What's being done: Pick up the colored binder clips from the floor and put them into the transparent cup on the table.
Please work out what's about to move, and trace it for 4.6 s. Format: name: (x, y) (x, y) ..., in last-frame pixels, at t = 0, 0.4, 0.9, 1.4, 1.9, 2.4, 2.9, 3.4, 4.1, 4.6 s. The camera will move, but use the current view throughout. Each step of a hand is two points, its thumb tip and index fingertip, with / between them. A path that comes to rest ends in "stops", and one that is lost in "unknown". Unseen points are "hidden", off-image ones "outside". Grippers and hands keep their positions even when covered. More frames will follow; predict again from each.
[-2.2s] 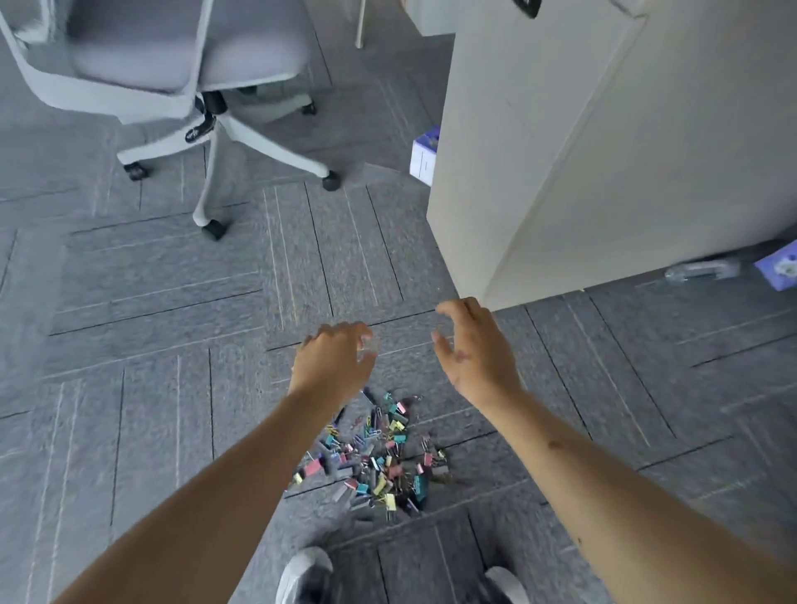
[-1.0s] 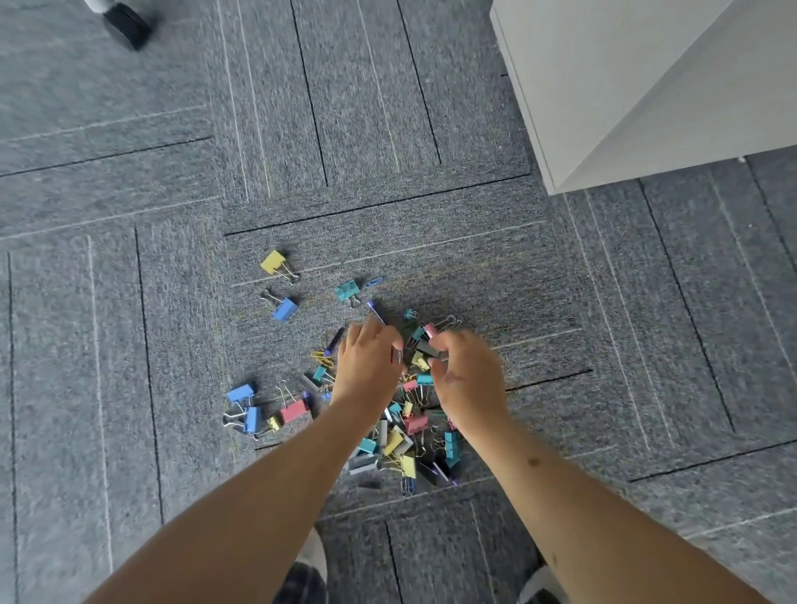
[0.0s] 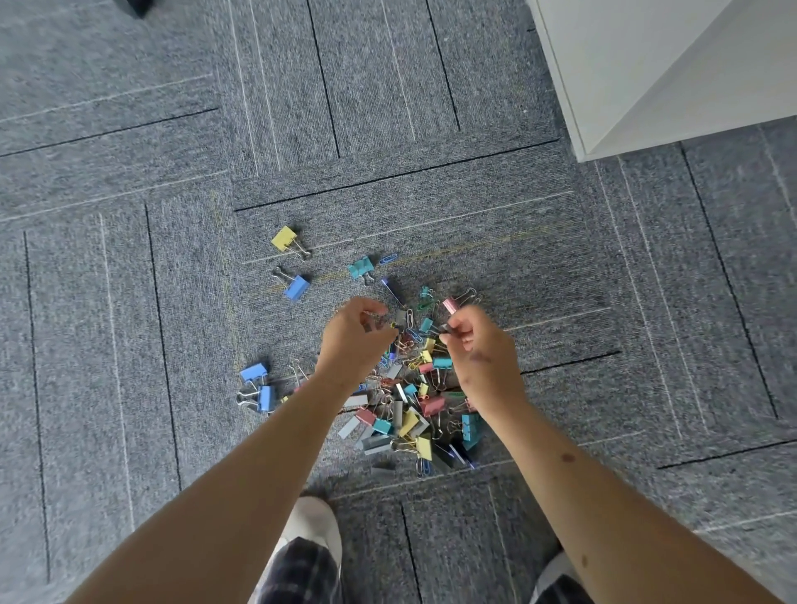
left hand: (390, 329)/(385, 310) (407, 321)/(397, 308) (403, 326)/(394, 322) (365, 333)/(370, 329) (346, 334)/(342, 331) (343, 346)/(343, 341) (387, 289)/(377, 293) (393, 293)/(390, 293) (395, 319)/(400, 312) (390, 346)/(392, 343)
right hand: (447, 332)/(448, 323) (457, 339)/(453, 327) (455, 353)/(452, 342) (423, 355)/(419, 350) (381, 344)/(395, 330) (390, 349)/(394, 336) (421, 323)/(426, 315) (433, 321)/(437, 315) (469, 320)/(462, 317) (480, 344)/(464, 335)

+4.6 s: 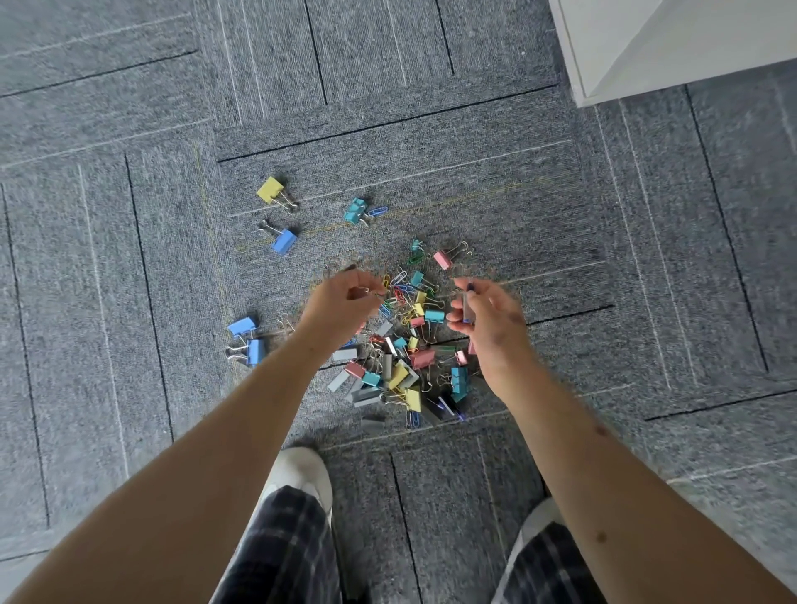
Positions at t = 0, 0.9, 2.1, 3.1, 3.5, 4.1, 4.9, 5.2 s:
left hand: (378, 298)/(381, 294) (399, 375)/(386, 363) (360, 369)/(355, 362) (381, 368)/(371, 365) (372, 359)/(364, 360) (351, 355)/(352, 363) (358, 392)/(342, 367) (356, 396)/(328, 366)
right hand: (470, 295)/(454, 286) (428, 365)/(428, 360) (423, 343)/(432, 344) (449, 343)/(434, 335) (442, 332)/(434, 339) (408, 360)/(415, 351) (401, 349)/(415, 342) (397, 343)/(408, 337)

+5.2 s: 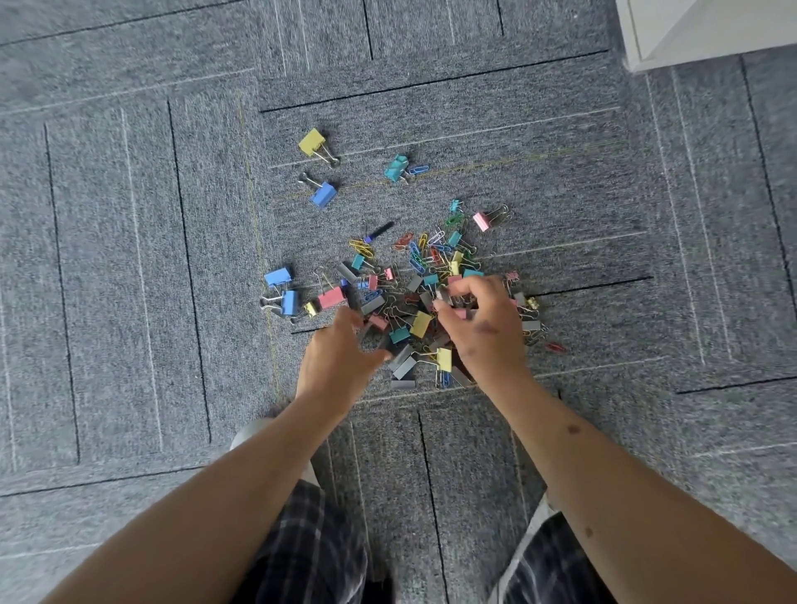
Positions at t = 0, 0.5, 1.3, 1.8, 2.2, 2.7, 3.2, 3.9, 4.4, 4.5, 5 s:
pink binder clip: (457, 320) (457, 320) (457, 320) (457, 320) (457, 320) (457, 320) (457, 320) (457, 320) (457, 320) (455, 319) (467, 306)
gray staple strip: hidden hidden hidden hidden hidden (401, 354) (392, 350) (385, 353) (378, 342) (377, 339) (365, 322)
left hand: (389, 351)/(362, 320) (385, 347)/(381, 345) (389, 323)/(380, 318) (379, 334)/(392, 330) (408, 357)/(392, 352) (411, 363)/(397, 346) (398, 360)/(392, 342) (391, 364)/(379, 364) (383, 347)/(380, 345) (378, 345)/(377, 345) (373, 324)/(372, 324)
right hand: (437, 296)/(447, 292) (444, 307)/(449, 297) (467, 298)/(457, 321) (480, 316)/(467, 313) (480, 305)/(474, 313) (481, 320)/(477, 320) (481, 322)/(473, 321) (462, 319)/(467, 316) (439, 328)/(464, 308) (438, 328)/(463, 308) (447, 310)/(465, 295)

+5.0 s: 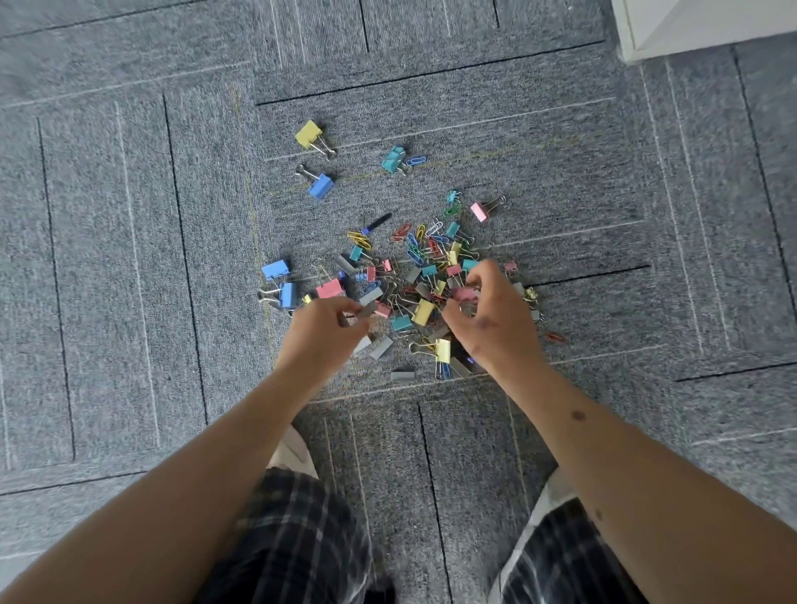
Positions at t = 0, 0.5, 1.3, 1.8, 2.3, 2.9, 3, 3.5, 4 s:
pink binder clip: (466, 294) (513, 158) hidden hidden hidden hidden hidden hidden hidden
gray staple strip: (364, 313) (365, 165) hidden hidden hidden hidden hidden hidden hidden
left hand: (372, 314)/(370, 315) (383, 179)/(368, 183) unknown
right hand: (446, 300)/(464, 285) (483, 170)/(497, 162) unknown

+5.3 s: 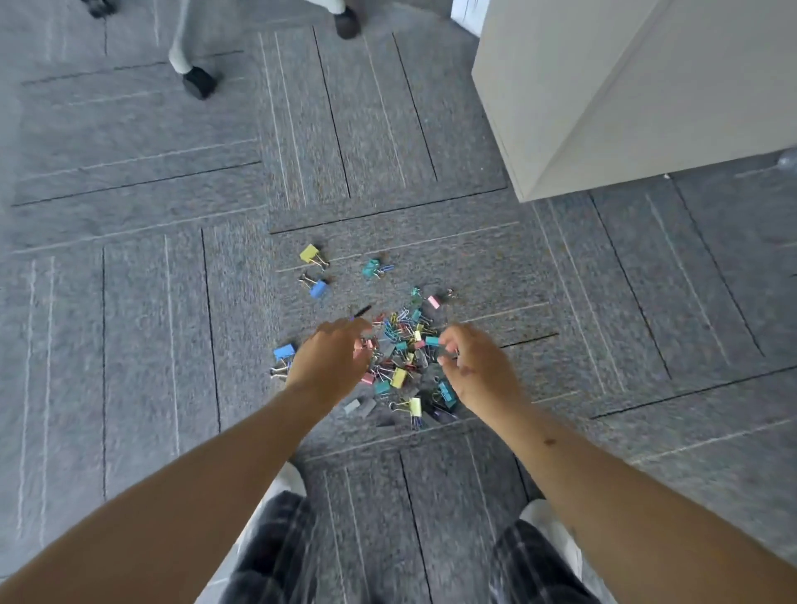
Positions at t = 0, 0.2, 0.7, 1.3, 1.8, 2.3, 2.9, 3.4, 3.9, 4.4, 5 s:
yellow binder clip: (415, 406) (415, 406) (409, 410) hidden hidden hidden hidden hidden (481, 401) stops
left hand: (366, 346)/(371, 323) (355, 376)/(361, 355) (354, 413)/(354, 397) (358, 407)/(363, 398) (368, 410)/(372, 392) (374, 407)/(372, 405) (389, 413)/(383, 403) (396, 413)/(397, 405) (388, 435)/(386, 419) (400, 424)/(397, 420) (429, 410)/(431, 392)
right hand: (442, 355)/(443, 343) (422, 397)/(422, 383) (401, 417)/(407, 398) (403, 396)/(406, 395) (422, 388)/(414, 369) (414, 403)/(406, 387) (408, 398)/(413, 387) (460, 388)/(456, 379) (469, 398)/(466, 399) (468, 399)/(468, 394) (464, 396)/(471, 392)

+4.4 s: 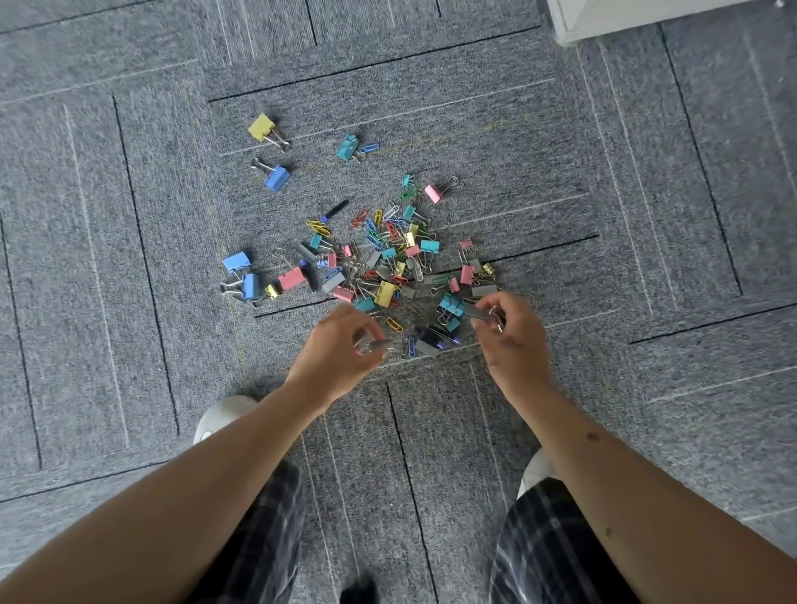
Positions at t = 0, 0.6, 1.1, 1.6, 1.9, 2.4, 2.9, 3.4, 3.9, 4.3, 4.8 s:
yellow binder clip: (497, 319) (493, 315) (502, 310) (512, 308) (513, 305) (499, 300) (488, 296) hidden hidden hidden hidden
teal binder clip: (452, 305) (452, 305) (452, 305) (449, 307) (439, 308) (421, 310) (401, 312) (382, 307) (363, 302) hidden hidden
left hand: (386, 348)/(382, 344) (423, 330)/(426, 307) (446, 315)/(448, 297) (453, 307)/(457, 293) (454, 295)/(454, 291) (435, 311)/(439, 306) (400, 295)/(417, 301) (384, 291)/(401, 291) (384, 274)/(385, 281) (386, 277)/(370, 260) (395, 286)/(378, 250)
right hand: (476, 317)/(476, 311) (470, 314)/(479, 309) (473, 313)/(481, 309) (481, 312)/(490, 309) (487, 303)/(492, 299) (477, 305)/(479, 298) (466, 300)/(466, 301) (432, 287)/(432, 267) (431, 287)/(435, 273) (430, 276)/(433, 268) (437, 254)/(444, 259)

